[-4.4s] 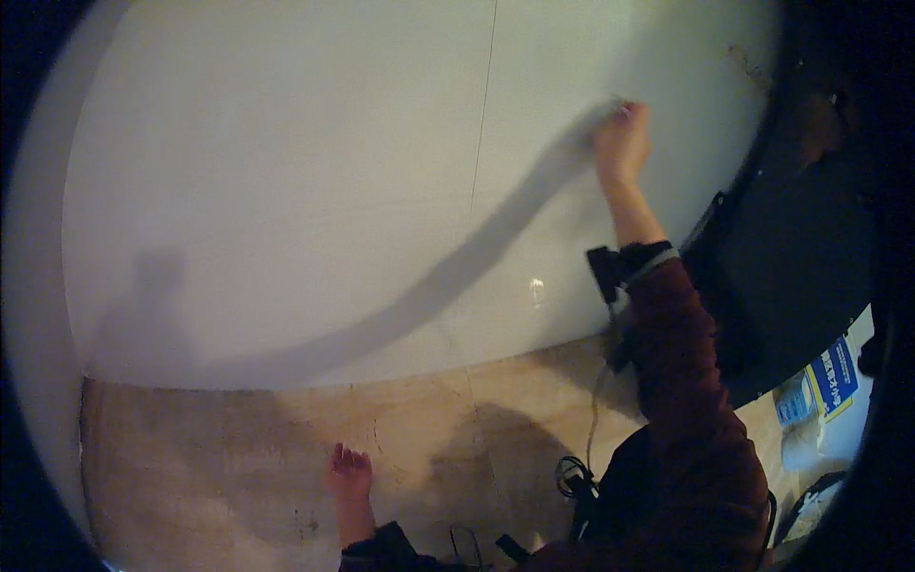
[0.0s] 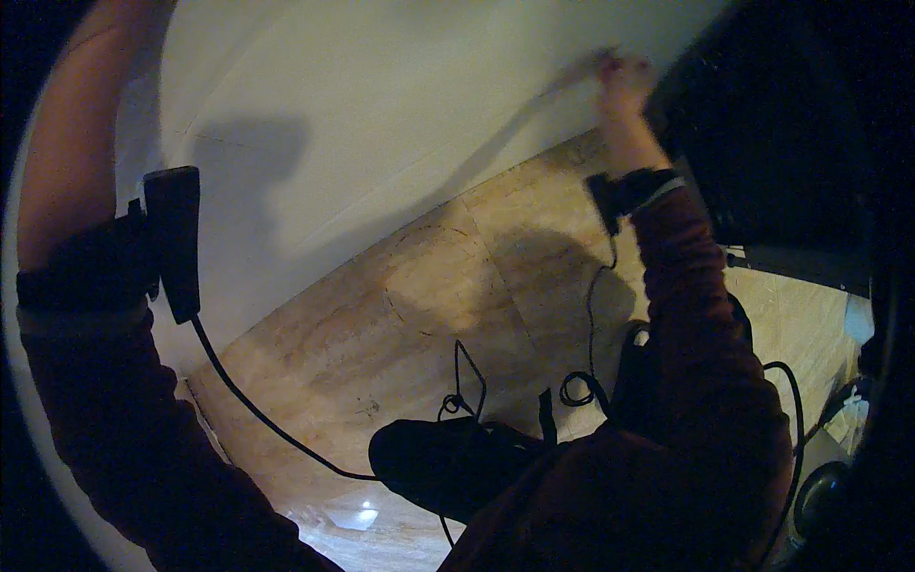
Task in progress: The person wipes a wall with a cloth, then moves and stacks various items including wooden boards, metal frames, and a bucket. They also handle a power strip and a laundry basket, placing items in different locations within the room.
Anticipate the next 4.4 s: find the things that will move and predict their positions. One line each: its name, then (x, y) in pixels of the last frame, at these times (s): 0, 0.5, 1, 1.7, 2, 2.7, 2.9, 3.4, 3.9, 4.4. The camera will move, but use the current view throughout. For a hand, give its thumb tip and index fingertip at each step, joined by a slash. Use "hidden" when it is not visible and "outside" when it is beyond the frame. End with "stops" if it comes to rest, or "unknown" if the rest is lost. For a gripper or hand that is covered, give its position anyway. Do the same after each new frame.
crumpled white wiping tissue: (618, 57) (327, 212) (426, 139) hidden (285, 56) (237, 142) (229, 160) (248, 157) hidden hidden
right hand: (611, 56)/(600, 59) (332, 204)/(335, 203) (442, 142)/(431, 122) unknown

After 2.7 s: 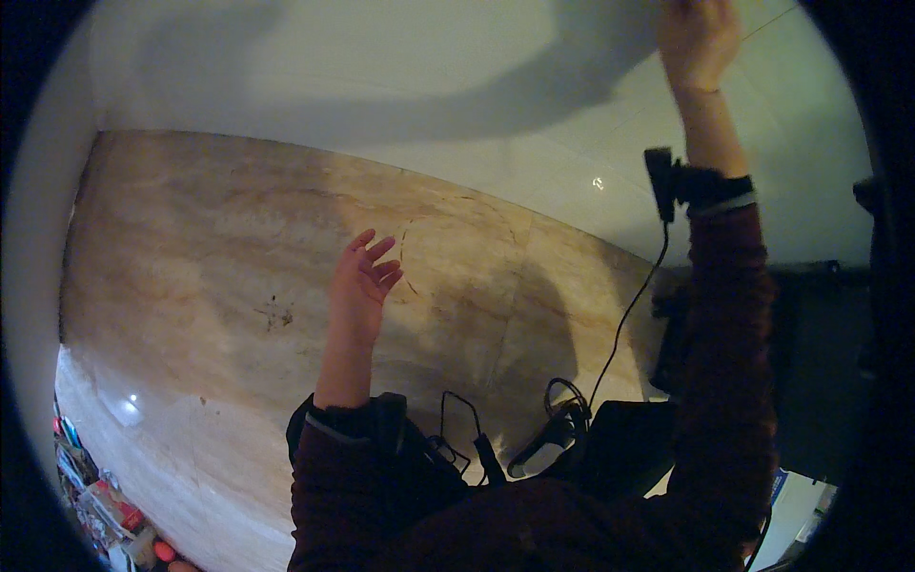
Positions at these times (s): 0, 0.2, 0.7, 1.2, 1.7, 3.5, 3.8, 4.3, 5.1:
crumpled white wiping tissue: (581, 91) (553, 82) (591, 113) hidden hidden hidden hidden hidden hidden
left hand: (360, 251)/(372, 236) (369, 248)/(382, 235) (411, 333)/(416, 310) (422, 546)/(414, 529) outside unknown
right hand: outside (569, 119)/(563, 104) (622, 141)/(610, 122) (591, 161)/(580, 145) (494, 274)/(484, 265) unknown

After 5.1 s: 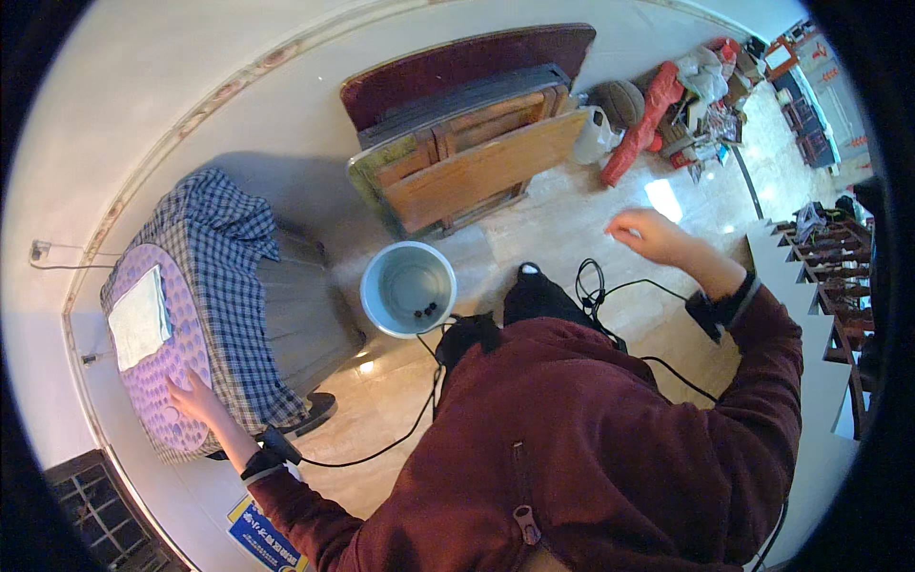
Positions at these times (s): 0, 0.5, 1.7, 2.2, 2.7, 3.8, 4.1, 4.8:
folded wooden table: (479, 164) (479, 164) (479, 164) (479, 164) (483, 162) (489, 189) (489, 185) (482, 183)
left hand: (189, 371)/(166, 375) (352, 156)/(332, 141) (507, 220)/(502, 229) (473, 318)/(473, 331) (469, 145)/(472, 156) (495, 142)/(497, 141) (496, 139)/(496, 138) (491, 151)/(492, 152)
right hand: (618, 235)/(614, 231) (627, 163)/(622, 163) (609, 125)/(605, 126) (601, 103)/(597, 103) (530, 94)/(525, 95) (528, 143)/(519, 135) (528, 142)/(519, 134) (520, 147)/(514, 145)

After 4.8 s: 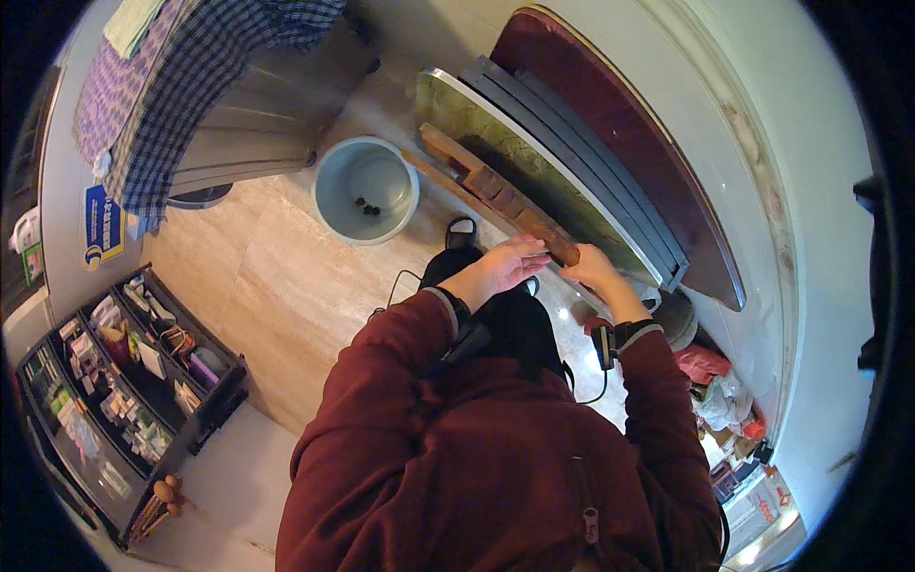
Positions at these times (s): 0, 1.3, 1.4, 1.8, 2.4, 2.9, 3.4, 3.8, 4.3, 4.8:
folded wooden table: (518, 217) (505, 253) (507, 258) (526, 290) (521, 347) (504, 374) (492, 381) (481, 381) (480, 385) (484, 397)
green tabletop board with silver edge: (536, 172) (536, 172) (536, 172) (536, 172) (559, 219) (530, 218) (540, 226) (553, 244) (565, 264) (596, 305)
left hand: (540, 243)/(541, 241) (519, 278)/(513, 290) (518, 282)/(511, 292) (550, 220)/(550, 218) (558, 196)/(568, 189) (524, 216)/(529, 208) (521, 221)/(522, 214) (545, 232)/(546, 227) (568, 255)/(570, 246) (604, 302)/(606, 294)
right hand: (560, 274)/(564, 260) (536, 304)/(539, 292) (534, 306)/(537, 295) (546, 339)/(547, 330) (533, 417)/(537, 410) (511, 443)/(515, 436) (493, 450)/(495, 448) (478, 450)/(481, 448) stops

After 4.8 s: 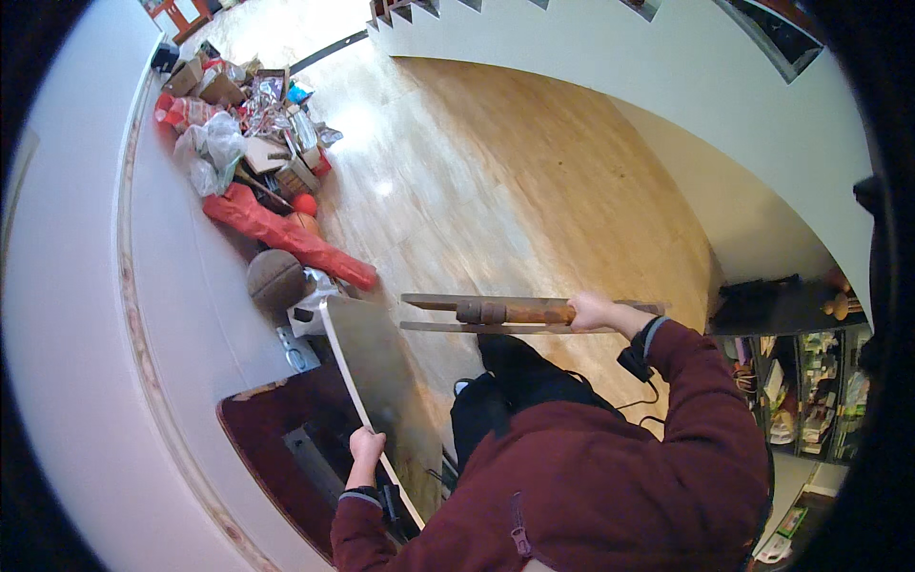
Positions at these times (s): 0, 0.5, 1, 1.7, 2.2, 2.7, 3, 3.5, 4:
folded wooden table: (529, 313) (541, 261) (569, 229) (585, 248) (575, 266) (554, 269) (554, 254) (548, 248) (543, 255)
green tabletop board with silver edge: (379, 393) (397, 289) (462, 190) (498, 142) (471, 117) (489, 111) (496, 111) (501, 103) (506, 107)
left hand: (379, 437)/(374, 437) (383, 321)/(378, 322) (434, 216)/(431, 217) (464, 118)/(466, 122) (472, 100)/(471, 102) (493, 95)/(493, 97) (503, 95)/(502, 97) (509, 84)/(511, 83) (514, 84)/(520, 80)
right hand: (575, 327)/(573, 318) (592, 294)/(595, 290) (615, 275)/(616, 275) (610, 294)/(612, 296) (595, 316)/(601, 319) (567, 321)/(573, 326) (569, 300)/(576, 306) (561, 297)/(566, 303) (553, 304)/(558, 309)

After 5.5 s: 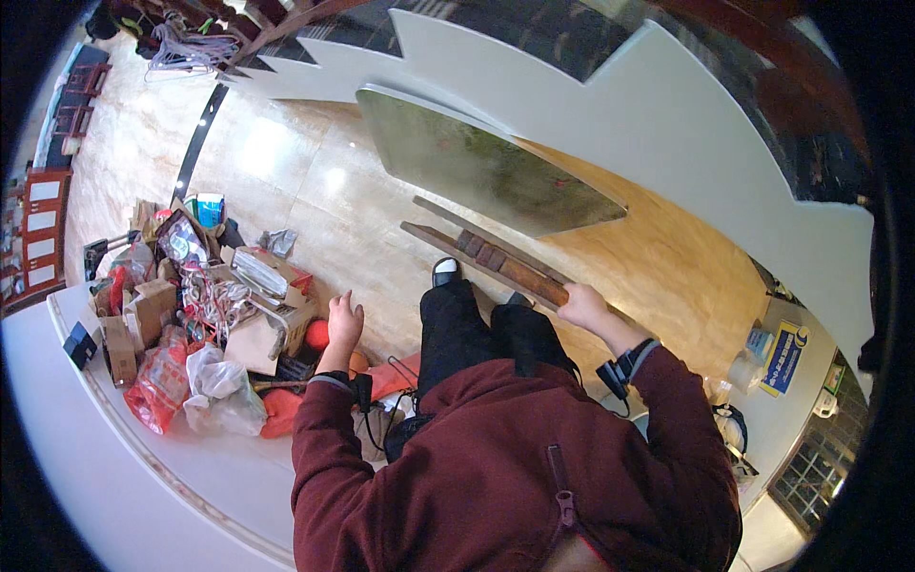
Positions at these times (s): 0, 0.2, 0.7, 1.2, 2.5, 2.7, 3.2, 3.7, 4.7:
folded wooden table: (515, 269) (474, 237) (408, 187) (413, 159) (472, 168) (481, 187) (481, 187) hidden hidden
left hand: (359, 309)/(347, 292) (336, 315)/(325, 300) (337, 328)/(329, 316) (327, 331)/(320, 320) (379, 202)/(385, 184) (442, 187)/(452, 175) (644, 296)/(650, 292) (681, 393)/(681, 395) (589, 519)/(585, 512)
right hand: (564, 312)/(565, 298) (520, 274)/(521, 263) (448, 214)/(453, 206) (452, 169)/(457, 161) (541, 225)/(553, 210) (596, 359)/(604, 354) (554, 475)/(556, 471) (535, 505)/(532, 501) (544, 530)/(542, 532)

